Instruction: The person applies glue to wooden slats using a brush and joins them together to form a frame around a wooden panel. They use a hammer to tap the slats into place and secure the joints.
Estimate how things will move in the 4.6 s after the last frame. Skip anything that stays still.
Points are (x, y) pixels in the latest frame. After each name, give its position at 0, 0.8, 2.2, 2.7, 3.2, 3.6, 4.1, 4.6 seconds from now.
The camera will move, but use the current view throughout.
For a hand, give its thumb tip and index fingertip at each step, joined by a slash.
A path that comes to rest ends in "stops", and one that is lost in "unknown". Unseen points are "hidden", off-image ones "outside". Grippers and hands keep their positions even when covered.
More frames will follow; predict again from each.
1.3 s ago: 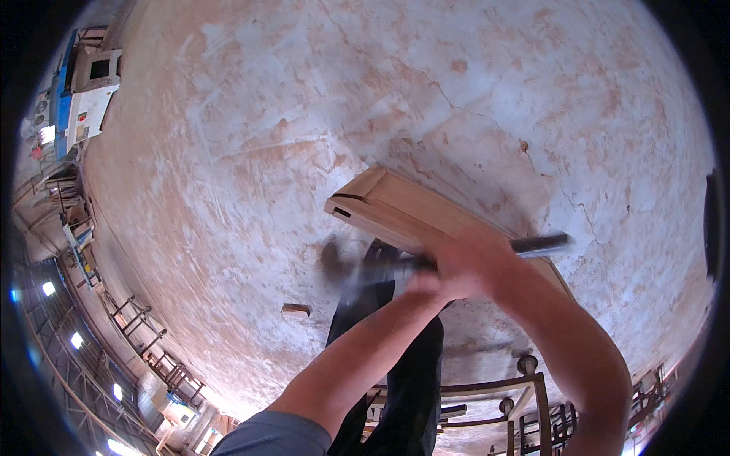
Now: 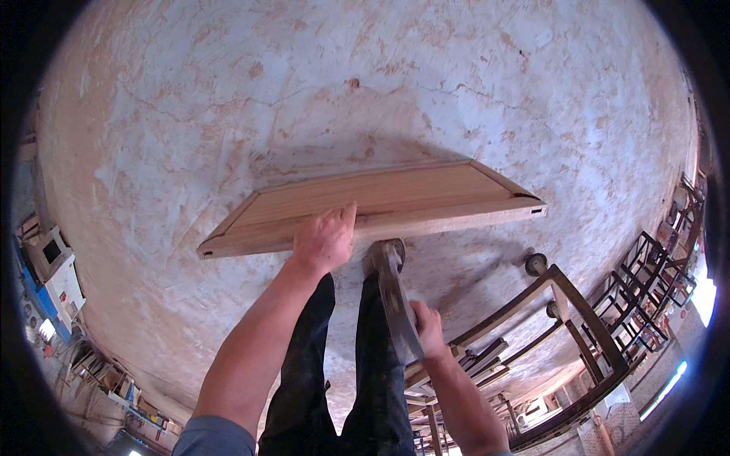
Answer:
claw hammer with black handle: (397, 306) (512, 283) (499, 265) (410, 289) (306, 268) (254, 260) (256, 282) (255, 254)
framed wooden panel: (371, 205) (386, 202) (379, 203) (356, 207) (328, 211) (293, 209) stops
left hand: (343, 234)/(347, 217) (334, 237)/(335, 211) (339, 232)/(343, 222) (301, 239)/(303, 231) (322, 237)/(317, 230) (331, 233)/(326, 226) (330, 231)/(325, 222) (332, 237)/(327, 226)
right hand: (393, 319)/(402, 310) (499, 284)/(482, 293) (506, 273)/(485, 280) (417, 300)/(424, 292) (325, 286)/(327, 259) (249, 283)/(266, 251) (252, 285)/(264, 249) (254, 280)/(268, 244)

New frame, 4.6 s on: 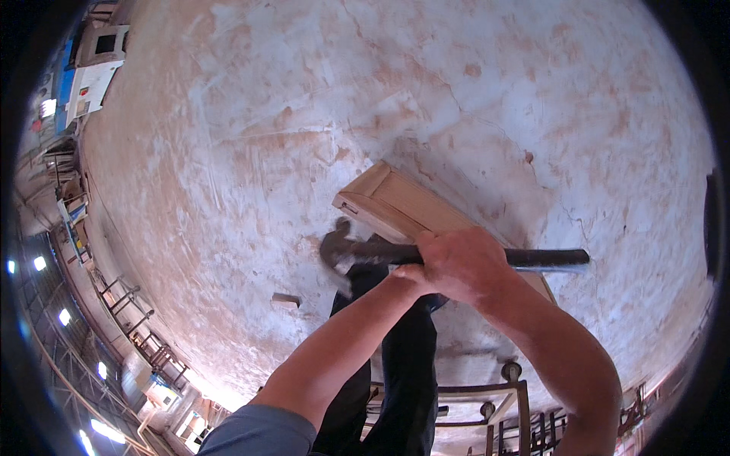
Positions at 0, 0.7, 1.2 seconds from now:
claw hammer with black handle: (416, 254) (431, 268) (465, 332)
framed wooden panel: (439, 220) (461, 237) (487, 263)
right hand: (403, 281)/(432, 254) (423, 292)/(451, 271) (455, 354)/(455, 352)

